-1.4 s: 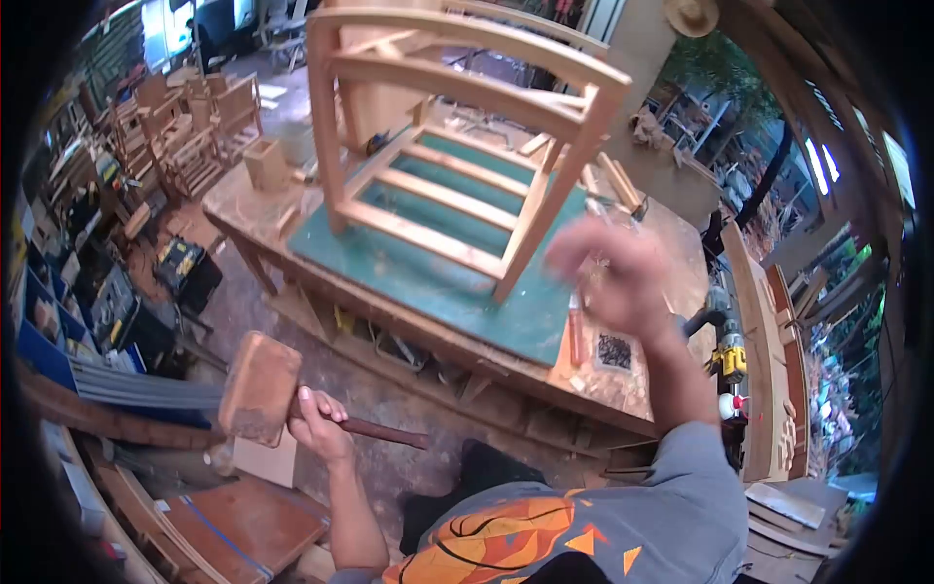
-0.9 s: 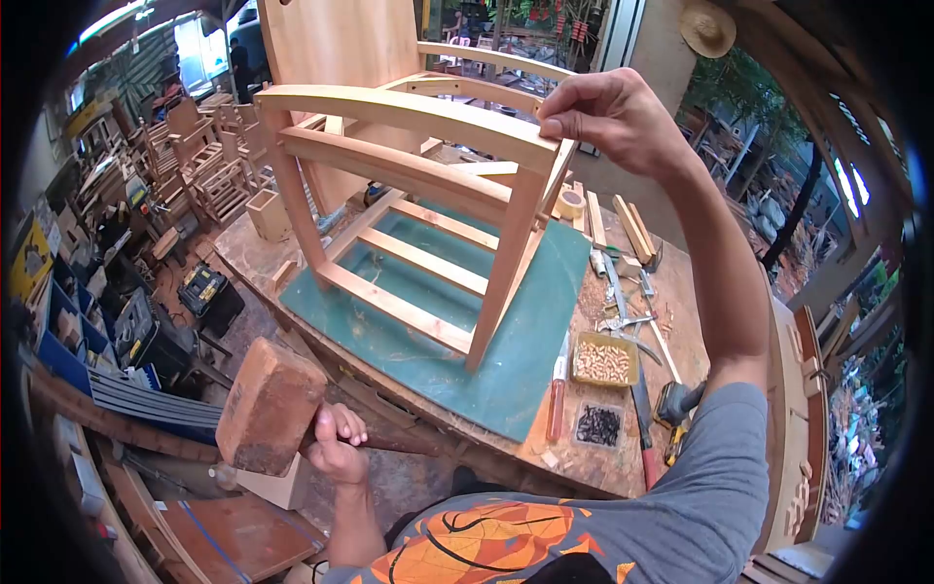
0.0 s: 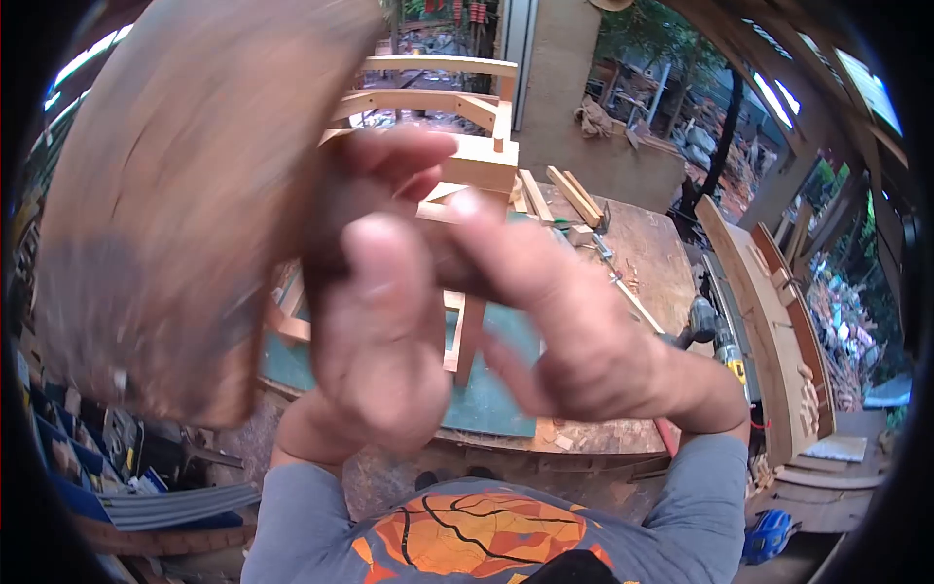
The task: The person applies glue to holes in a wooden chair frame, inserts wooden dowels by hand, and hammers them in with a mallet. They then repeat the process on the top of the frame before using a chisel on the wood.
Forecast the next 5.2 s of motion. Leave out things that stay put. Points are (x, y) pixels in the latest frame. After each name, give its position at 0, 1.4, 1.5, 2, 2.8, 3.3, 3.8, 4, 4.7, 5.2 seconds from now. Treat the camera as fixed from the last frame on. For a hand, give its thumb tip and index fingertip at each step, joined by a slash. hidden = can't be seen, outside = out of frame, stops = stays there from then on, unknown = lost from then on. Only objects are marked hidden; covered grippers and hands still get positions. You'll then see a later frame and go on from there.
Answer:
wooden mallet: (182, 204) (519, 82) (503, 92) (581, 239) (615, 273) stops
wooden chair frame: (445, 197) (445, 197) (445, 197) (445, 197) (429, 240) (350, 227) (420, 216) (424, 226) (405, 208) (405, 208)
white glue bottle with red cap: (722, 419) (722, 419) (722, 419) (722, 419) (722, 419) (722, 419) (722, 419) (722, 419) (722, 419) (768, 436)
left hand: (345, 243)/(396, 130) (434, 185)/(406, 118) (434, 184)/(409, 119) (495, 329)/(448, 295) (437, 391)/(422, 366) (231, 378)/(252, 350) (224, 272)/(243, 257) (250, 289)/(248, 282) (571, 396)/(568, 389) (629, 408)/(632, 388)
right hand: (474, 321)/(450, 200) (664, 126)/(621, 88) (662, 122)/(636, 82) (625, 298)/(614, 275) (535, 207)/(530, 183) (505, 261)/(511, 253) (493, 317)/(510, 306) (501, 336)/(529, 309) (694, 436)/(722, 449) (765, 425)/(758, 424)

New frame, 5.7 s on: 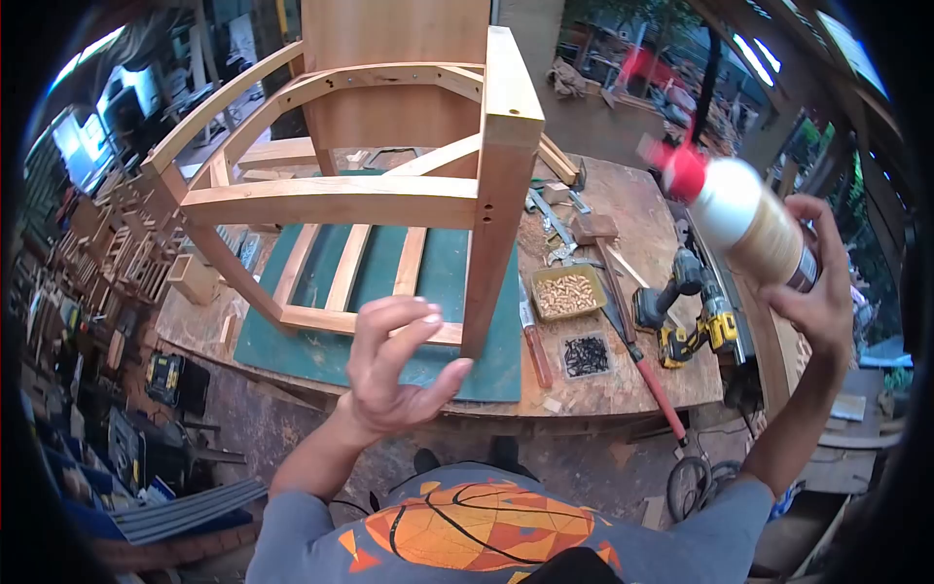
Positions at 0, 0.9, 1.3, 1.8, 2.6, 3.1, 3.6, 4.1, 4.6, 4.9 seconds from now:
white glue bottle with red cap: (752, 226) (696, 12) (628, 3) (613, 9) (647, 11) (566, 359) (567, 329) (561, 355) (536, 350) (533, 342)
left hand: (464, 360)/(440, 320) (506, 200)/(427, 72) (512, 225)/(459, 106) (512, 229)/(464, 112) (507, 235)/(460, 113) (435, 268)/(412, 158) (456, 257)/(409, 154) (450, 251)/(408, 154) stops

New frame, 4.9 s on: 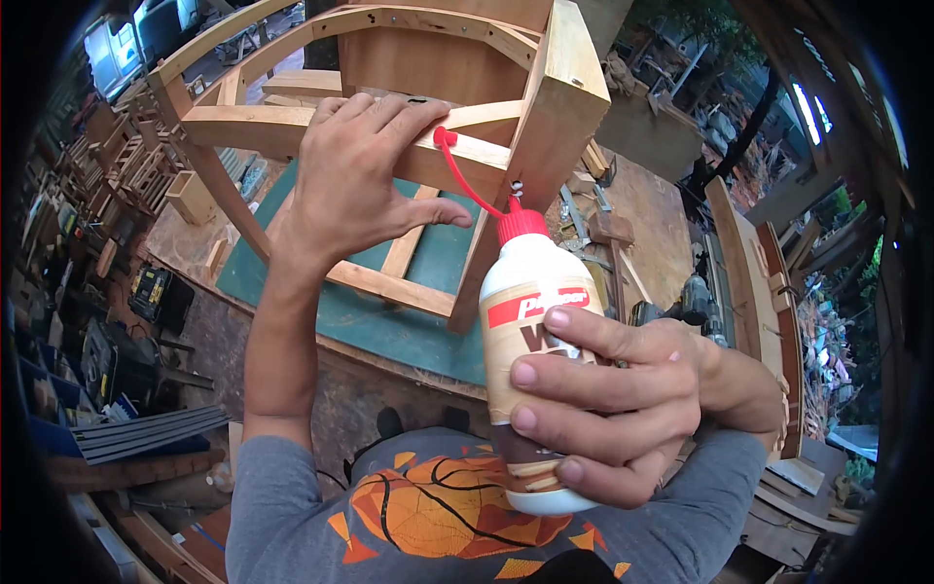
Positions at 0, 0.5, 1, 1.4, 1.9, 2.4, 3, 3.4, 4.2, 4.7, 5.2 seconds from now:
white glue bottle with red cap: (540, 365) (699, 373) (728, 419) (697, 416) stops
small wooden dowel: hidden hidden hidden hidden hidden (606, 330) (603, 79) (582, 78) stops
small wooden dowel: hidden hidden hidden hidden hidden (600, 326) (468, 329) (450, 335) (509, 212) (524, 192) (527, 191)
left hand: (463, 225)/(444, 107) (462, 213)/(467, 116) (596, 347)/(606, 330) (578, 298)/(578, 290) (571, 290)/(570, 285) (604, 329)/(600, 324) (467, 343)/(459, 327) (445, 343)/(443, 327) (507, 227)/(504, 217) (524, 207)/(521, 198) (523, 204)/(530, 198)
right hand: (561, 439)/(575, 457) (635, 403)/(630, 401) (708, 410)/(710, 407) (675, 414)/(676, 411) (683, 418)/(687, 405) (610, 340)/(614, 326) (633, 66)/(618, 55) (610, 54)/(608, 63) (634, 246)/(640, 230) (628, 291)/(640, 282) (617, 288)/(625, 279)

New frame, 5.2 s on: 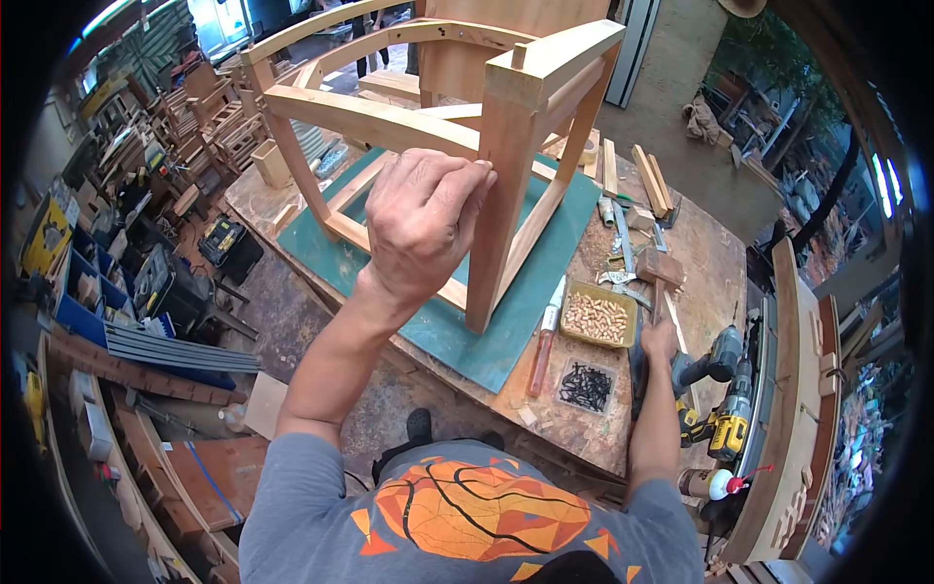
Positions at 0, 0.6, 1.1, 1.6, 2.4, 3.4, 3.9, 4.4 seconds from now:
wooden mallet: (660, 269) (700, 254) (719, 341) (621, 347) (630, 381) (504, 492) (494, 473) (472, 396)
small wooden dowel: (487, 166) (483, 167) (483, 167) hidden hidden (443, 493) (405, 470) (302, 388)
left hand: (486, 180)/(484, 170) (485, 184)/(471, 132) (482, 192)/(474, 134) (431, 198)/(420, 132) (426, 375)/(424, 364) (443, 492)/(442, 496) (436, 474)/(435, 477) (310, 393)/(304, 386)
right hand: (649, 326)/(661, 320) (671, 309)/(691, 296) (606, 361)/(624, 349) (532, 397)/(546, 367) (572, 419)/(582, 402) (488, 487)/(490, 483) (494, 483)/(497, 476) (491, 502)/(477, 484)

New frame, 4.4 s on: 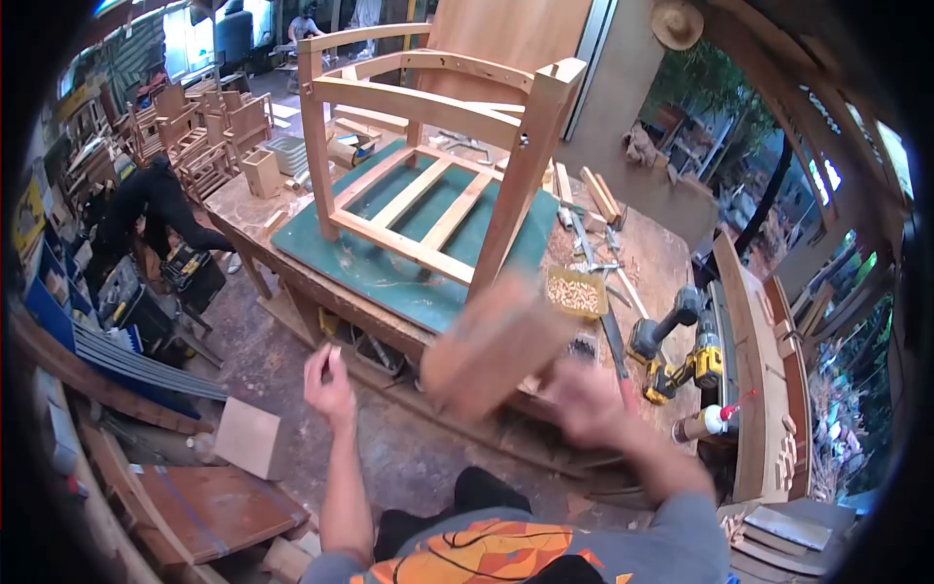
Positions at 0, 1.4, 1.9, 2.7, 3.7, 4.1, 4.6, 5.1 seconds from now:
wooden mallet: (493, 345) (718, 98) (673, 161) (576, 245) (583, 247) (563, 231) (509, 180) (503, 164)
small wooden dowel: (328, 350) (523, 141) stops
left hand: (336, 357)/(329, 350) (518, 148)/(520, 138) (521, 144)/(527, 136) (515, 141)/(521, 133) (522, 144)/(534, 136) (521, 147)/(529, 126) (482, 145)/(490, 97) (473, 140)/(487, 100)
right hand: (554, 392)/(539, 378) (728, 163)/(742, 131) (670, 222)/(685, 192) (615, 280)/(606, 249) (616, 281)/(614, 247) (602, 262)/(595, 233) (573, 218)/(551, 181) (565, 206)/(535, 168)

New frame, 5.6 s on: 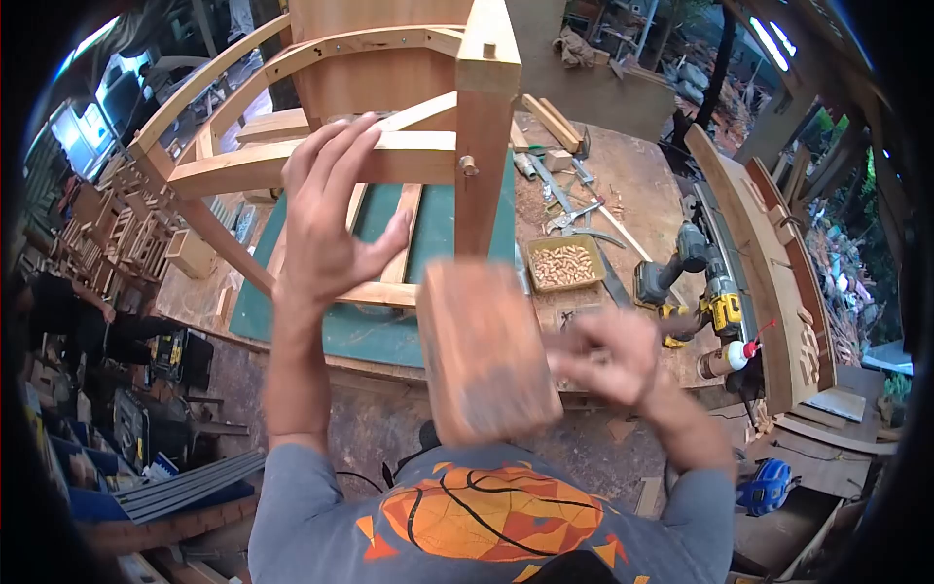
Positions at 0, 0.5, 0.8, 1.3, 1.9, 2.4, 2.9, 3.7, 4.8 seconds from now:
wooden mallet: (486, 350) (656, 381) (659, 379) (649, 393) (653, 387) (576, 345) (590, 348) (529, 278) (482, 247)
small wooden dowel: hidden hidden hidden hidden (579, 278) (470, 188) (468, 179) (464, 184) hidden
left hand: (397, 212)/(388, 148) (562, 273)/(562, 271) (577, 278)/(578, 274) (570, 273)/(569, 270) (578, 274)/(578, 272) (472, 203)/(467, 198) (470, 189)/(469, 187) (471, 190)/(396, 172) (393, 113)/(391, 114)
right hand: (565, 358)/(539, 349) (650, 421)/(656, 409) (657, 417)/(664, 405) (647, 433)/(656, 416) (638, 427)/(645, 417) (583, 384)/(587, 372) (597, 388)/(598, 378) (608, 292)/(583, 283) (581, 298)/(537, 293)

